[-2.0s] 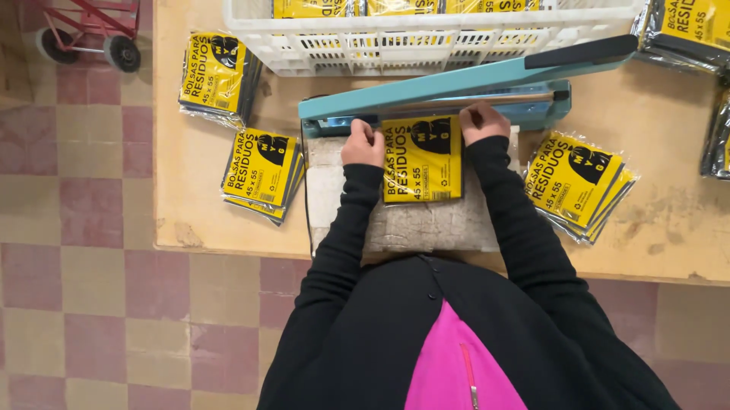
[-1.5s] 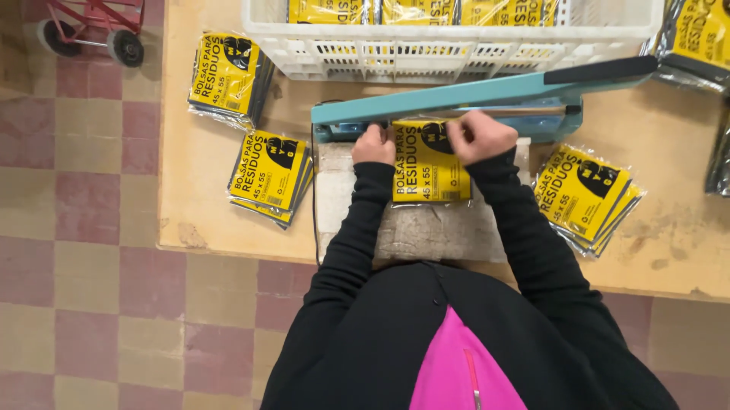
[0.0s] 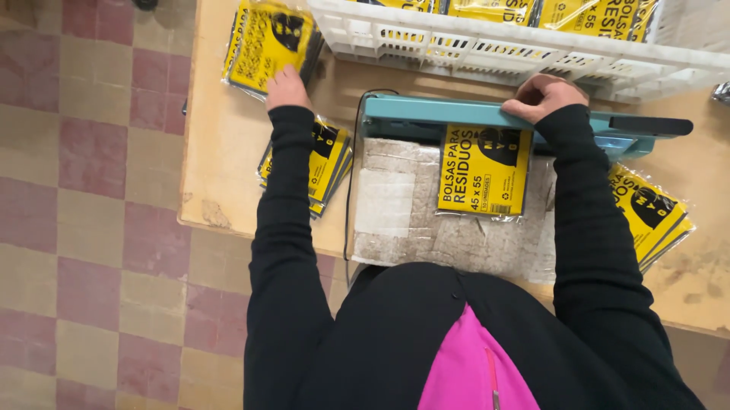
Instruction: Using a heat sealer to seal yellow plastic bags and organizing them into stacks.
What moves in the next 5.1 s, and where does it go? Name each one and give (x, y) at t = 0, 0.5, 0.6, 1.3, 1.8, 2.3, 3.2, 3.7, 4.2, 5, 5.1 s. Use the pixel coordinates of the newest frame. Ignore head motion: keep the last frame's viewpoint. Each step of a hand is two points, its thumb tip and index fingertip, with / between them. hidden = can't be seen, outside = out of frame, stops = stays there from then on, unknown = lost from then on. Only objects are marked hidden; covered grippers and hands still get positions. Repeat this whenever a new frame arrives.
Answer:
teal heat sealer with hinged arm: (519, 116) (531, 126) (541, 142) (663, 208) (663, 208) (663, 208) (663, 208) (663, 208) (663, 208) (623, 201) (595, 187)
yellow pack of trash bags: (485, 171) (485, 171) (485, 171) (541, 178) (657, 277) stops
yellow pack of trash bags: (271, 48) (311, 108) (308, 115) (395, 200) (544, 239) (525, 261) (539, 280) (520, 241) (506, 204) stops
left hand: (292, 80)/(291, 76) (300, 113)/(265, 105) (294, 112)/(266, 105) (338, 183)/(331, 178) (469, 218)/(468, 211) (462, 209)/(469, 207) (496, 272)/(503, 271) (471, 212)/(467, 195) (462, 160)/(450, 163) stops
right hand: (505, 106)/(521, 99) (514, 90)/(529, 85) (537, 94)/(542, 95) (568, 171)/(589, 154) (577, 227)/(589, 184) (562, 223)/(553, 221) (561, 216)/(557, 216) (570, 190)/(564, 189) (549, 153)/(563, 154) (544, 145)/(572, 136) (534, 145)/(554, 135)

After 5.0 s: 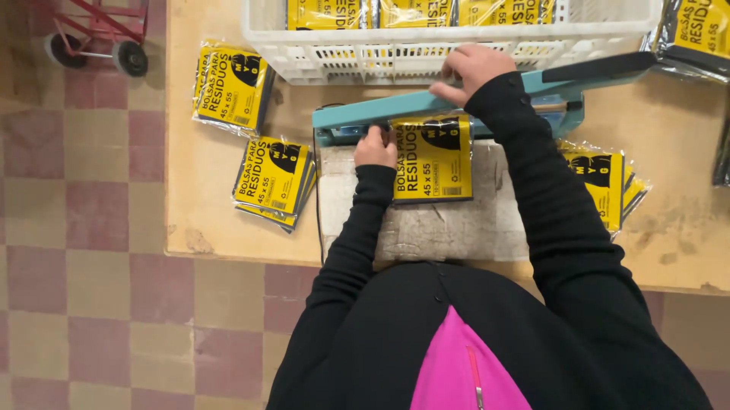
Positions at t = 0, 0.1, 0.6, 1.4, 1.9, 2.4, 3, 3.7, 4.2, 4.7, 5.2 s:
teal heat sealer with hinged arm: (473, 92) (466, 99) (444, 101) (440, 108) (445, 111) (452, 88) (452, 88) (452, 88) (452, 88) (446, 103) (439, 107)
yellow pack of trash bags: (432, 158) (432, 159) (422, 161) (422, 161) (422, 161) (424, 155) (562, 164) (566, 169) stops
yellow pack of trash bags: (271, 175) (271, 175) (271, 175) (271, 175) (253, 187) (243, 205) (437, 196) (417, 164) (415, 158) (413, 161) (409, 152)
left hand: (393, 132)/(383, 136) (392, 135)/(383, 139) (344, 149)/(338, 159) (240, 172)/(235, 175) (234, 170)/(231, 175) (227, 189)/(221, 182) (373, 178)/(373, 175) (376, 130)/(373, 129) (377, 126)/(369, 133) (375, 133)/(369, 136) (319, 127)/(313, 145)
right hand: (433, 88)/(453, 74) (434, 96)/(450, 85) (437, 102)/(449, 92) (432, 107)/(446, 98) (434, 96)/(446, 87) (445, 143)/(472, 119) (574, 165)/(628, 144) (457, 120)/(460, 117) (448, 111)/(457, 112) (415, 93)/(441, 82) (417, 100)/(436, 93)

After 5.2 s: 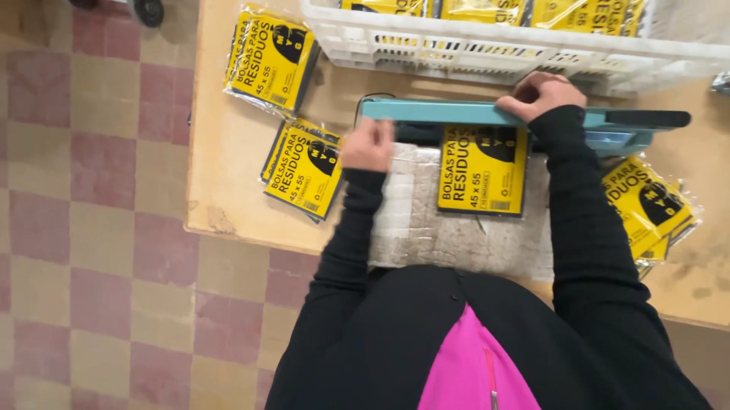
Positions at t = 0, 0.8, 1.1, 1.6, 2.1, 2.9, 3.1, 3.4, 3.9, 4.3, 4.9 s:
teal heat sealer with hinged arm: (519, 114) (514, 111) (521, 106) (563, 101) (563, 101) (563, 101) (563, 101) (563, 101) (563, 101) (563, 101) (627, 137)
yellow pack of trash bags: (482, 170) (482, 170) (482, 170) (482, 170) (490, 148) (697, 228) stops
yellow pack of trash bags: (271, 60) (296, 120) (314, 153) (319, 149) (387, 170) (531, 226) (527, 228) (520, 223) (533, 197) (529, 180) (530, 182)
left hand: (389, 120)/(378, 138) (307, 144)/(302, 146) (328, 165)/(315, 157) (306, 127)/(287, 124) (354, 157)/(349, 155) (483, 183)/(482, 184) (474, 180)/(478, 178) (470, 169)/(472, 167) (486, 165)/(476, 167) (481, 150)/(477, 143) (484, 148)/(480, 139)
right hand: (498, 104)/(518, 98) (494, 95)/(514, 90) (501, 91)/(522, 84) (524, 106)/(536, 106) (523, 144)/(538, 136) (564, 198)/(563, 191) (570, 186)/(569, 184) (567, 183)/(563, 184) (583, 153)/(584, 153) (578, 133)/(580, 129) (566, 105)/(589, 103)

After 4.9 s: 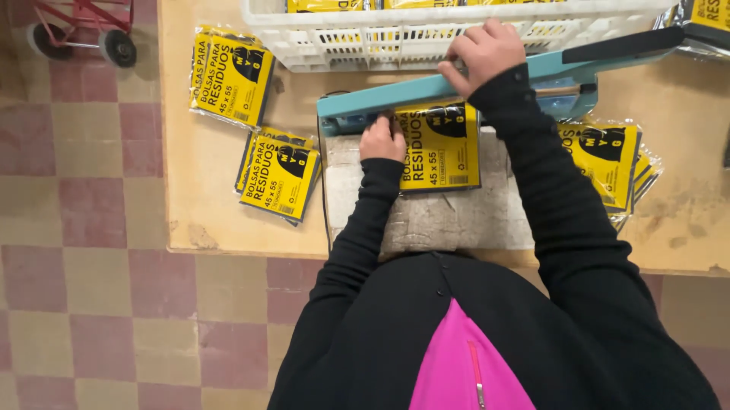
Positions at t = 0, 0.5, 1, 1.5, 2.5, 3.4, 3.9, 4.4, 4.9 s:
teal heat sealer with hinged arm: (485, 80) (454, 97) (441, 87) (442, 89) (435, 97) (435, 97) (435, 97) (428, 110) (414, 112)
yellow pack of trash bags: (439, 147) (430, 153) (423, 147) (423, 147) (414, 137) (553, 179) stops
yellow pack of trash bags: (279, 175) (279, 175) (277, 178) (262, 171) (302, 215) (413, 170) (406, 159) (404, 160) (400, 168)
left hand: (396, 122)/(391, 114) (386, 135)/(378, 134) (269, 166)/(239, 160) (247, 158)/(235, 152) (277, 208)/(272, 204) (369, 140)/(365, 136) (367, 126)/(357, 136) (361, 131)/(355, 136) (270, 146)/(263, 155)
right hand: (439, 62)/(457, 57) (435, 94)/(450, 81) (435, 91)/(450, 82) (432, 86)/(447, 75) (441, 128)/(457, 118) (453, 124)/(455, 123) (443, 114)/(452, 120) (410, 96)/(431, 83) (415, 105)/(433, 95)

